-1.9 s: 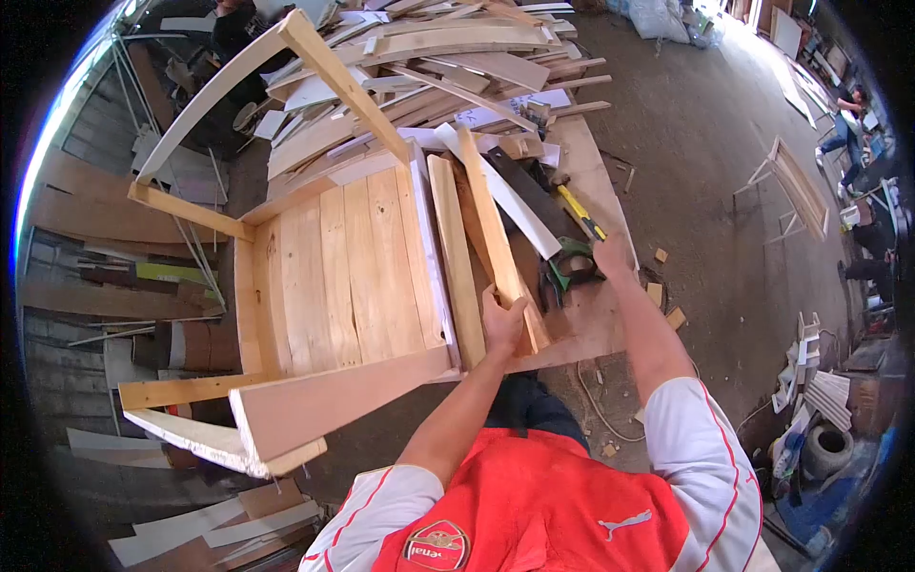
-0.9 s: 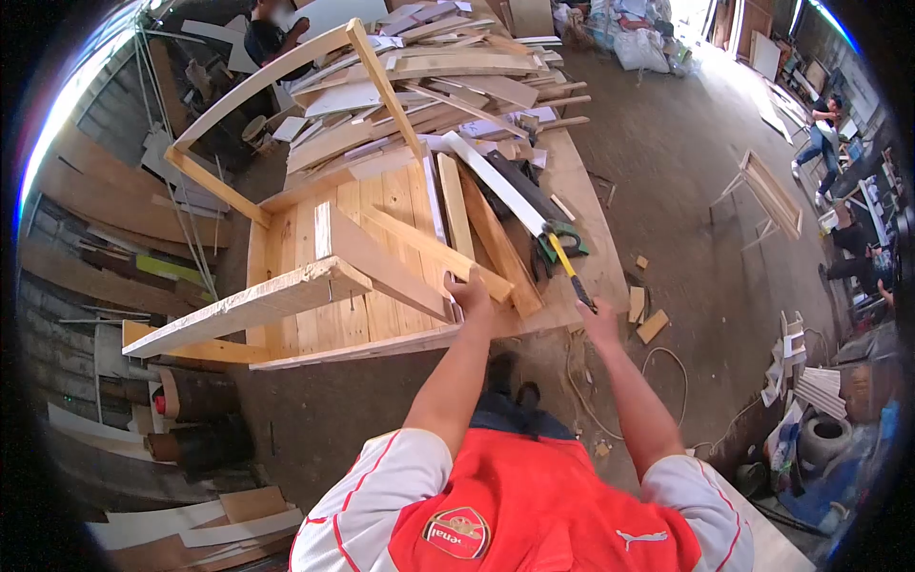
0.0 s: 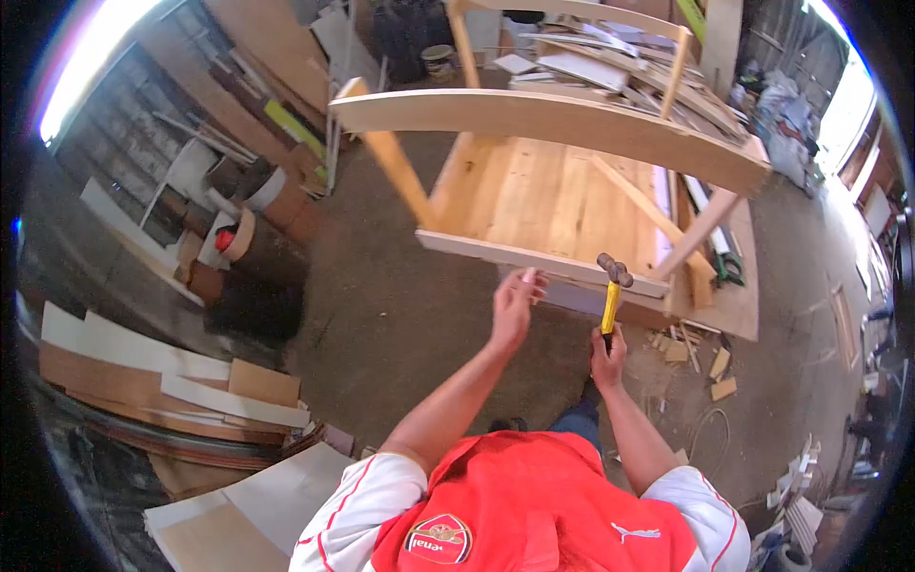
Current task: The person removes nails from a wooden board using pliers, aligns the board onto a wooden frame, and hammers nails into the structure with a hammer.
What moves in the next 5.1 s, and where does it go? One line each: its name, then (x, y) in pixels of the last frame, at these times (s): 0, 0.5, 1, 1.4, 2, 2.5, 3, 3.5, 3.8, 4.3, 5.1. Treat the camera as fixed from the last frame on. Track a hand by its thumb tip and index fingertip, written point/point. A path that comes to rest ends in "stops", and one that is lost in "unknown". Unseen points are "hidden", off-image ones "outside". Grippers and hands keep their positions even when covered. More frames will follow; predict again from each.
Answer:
yellow-handled hammer: (610, 303) (442, 237) (399, 195) (356, 191) (340, 190) (331, 190) (330, 194) (340, 182) (342, 181) (335, 168) (364, 144)
curved wooden board: (558, 123) (558, 123) (558, 123) (558, 123) (558, 123) (558, 123) (520, 143) (518, 141) (516, 140) (514, 137) (544, 162)
left hand: (529, 274)/(541, 275) (307, 120)/(319, 111) (339, 102)/(366, 76) (331, 86)/(354, 79) (313, 86)/(334, 98) (327, 50)/(347, 108) (316, 59)/(331, 106) (310, 63)/(331, 106) (309, 66)/(330, 105) (304, 70)/(326, 106) (346, 80)/(351, 108)
right hand: (594, 331)/(595, 336) (431, 257)/(436, 250) (378, 206)/(386, 204) (337, 198)/(343, 195) (321, 192)/(332, 189) (319, 181)/(334, 186) (319, 188)/(327, 188) (325, 177)/(337, 182) (325, 179)/(338, 181) (334, 149)/(343, 158) (358, 122)/(377, 130)

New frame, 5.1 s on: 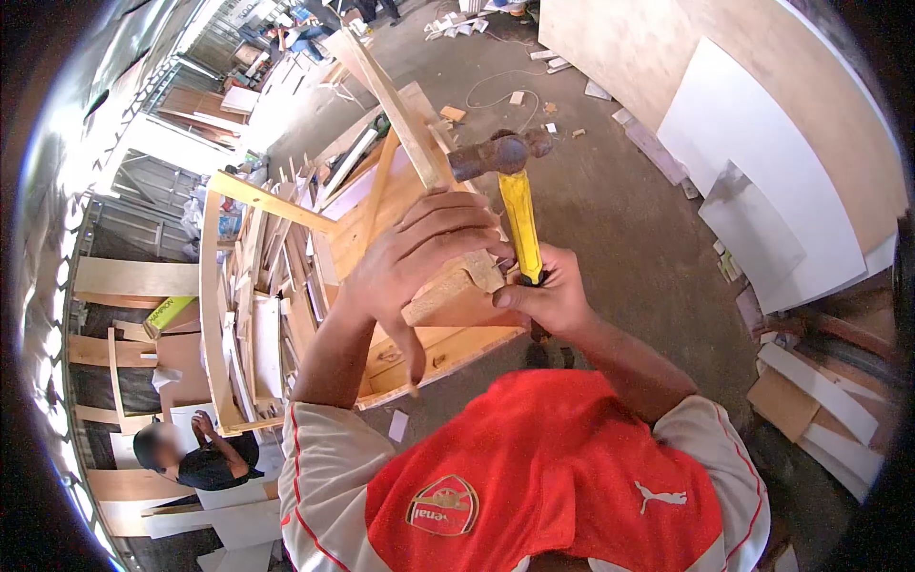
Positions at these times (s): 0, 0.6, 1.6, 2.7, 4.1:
yellow-handled hammer: (522, 222) (522, 224) (524, 235) (569, 240) (577, 272)
left hand: (425, 386)/(486, 236) (480, 315)/(483, 253) (331, 307)/(470, 239) (375, 245)/(471, 247) (491, 203)/(476, 249)
right hand: (494, 302)/(488, 252) (489, 303)/(486, 249) (494, 306)/(488, 256) (571, 272)/(550, 256) (583, 296)/(562, 295)

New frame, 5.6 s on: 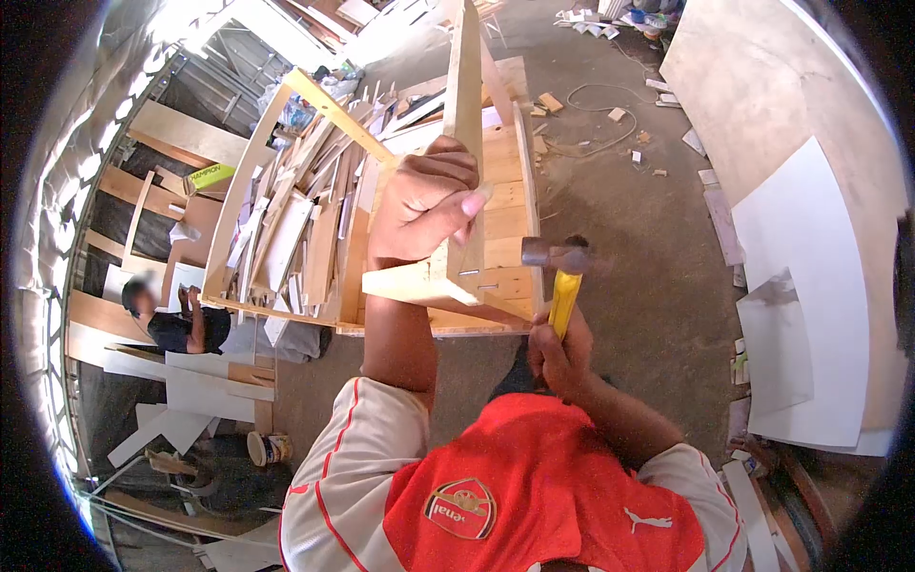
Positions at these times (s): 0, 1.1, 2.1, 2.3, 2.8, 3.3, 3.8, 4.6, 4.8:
yellow-handled hammer: (563, 300) (523, 194) (567, 214) (586, 229) (584, 279) (611, 306) (559, 314) (537, 321) (612, 303)
curved wooden board: (463, 117) (464, 121) (458, 140) (459, 140) (457, 131) stops
left hand: (484, 199)/(451, 233) (451, 150)/(447, 189) (452, 116)/(473, 119) (455, 117)/(476, 120) (456, 121)/(477, 123) (455, 118)/(470, 122) (450, 110)/(470, 109) stops
right hand: (544, 325)/(535, 315) (481, 216)/(487, 193) (529, 232)/(531, 220) (550, 247)/(551, 236) (570, 313)/(561, 290) (598, 339)/(578, 300) (551, 350)/(544, 305) (536, 355)/(544, 299) (595, 335)/(592, 282)

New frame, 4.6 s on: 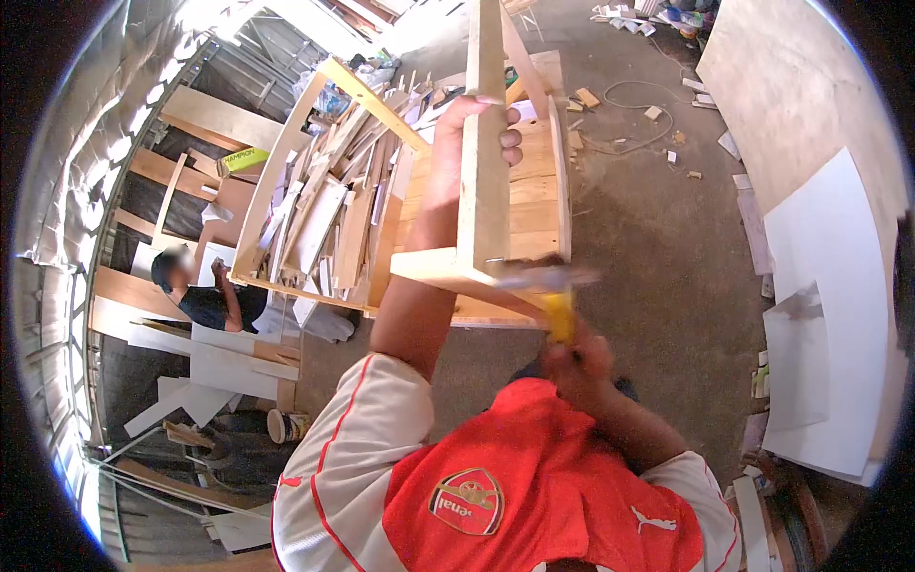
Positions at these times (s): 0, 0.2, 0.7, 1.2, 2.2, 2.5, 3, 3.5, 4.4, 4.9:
yellow-handled hammer: (559, 315) (635, 302) (637, 272) (624, 271) (641, 287) (648, 280) (623, 272) (548, 299) (678, 284) (550, 308)
right hand: (556, 349)/(568, 294) (616, 333)/(616, 279) (617, 291)/(623, 262) (607, 290)/(611, 263) (624, 316)/(613, 268) (630, 310)/(613, 269) (590, 317)/(584, 284) (552, 330)/(560, 307) (631, 308)/(618, 284) (551, 349)/(564, 291)

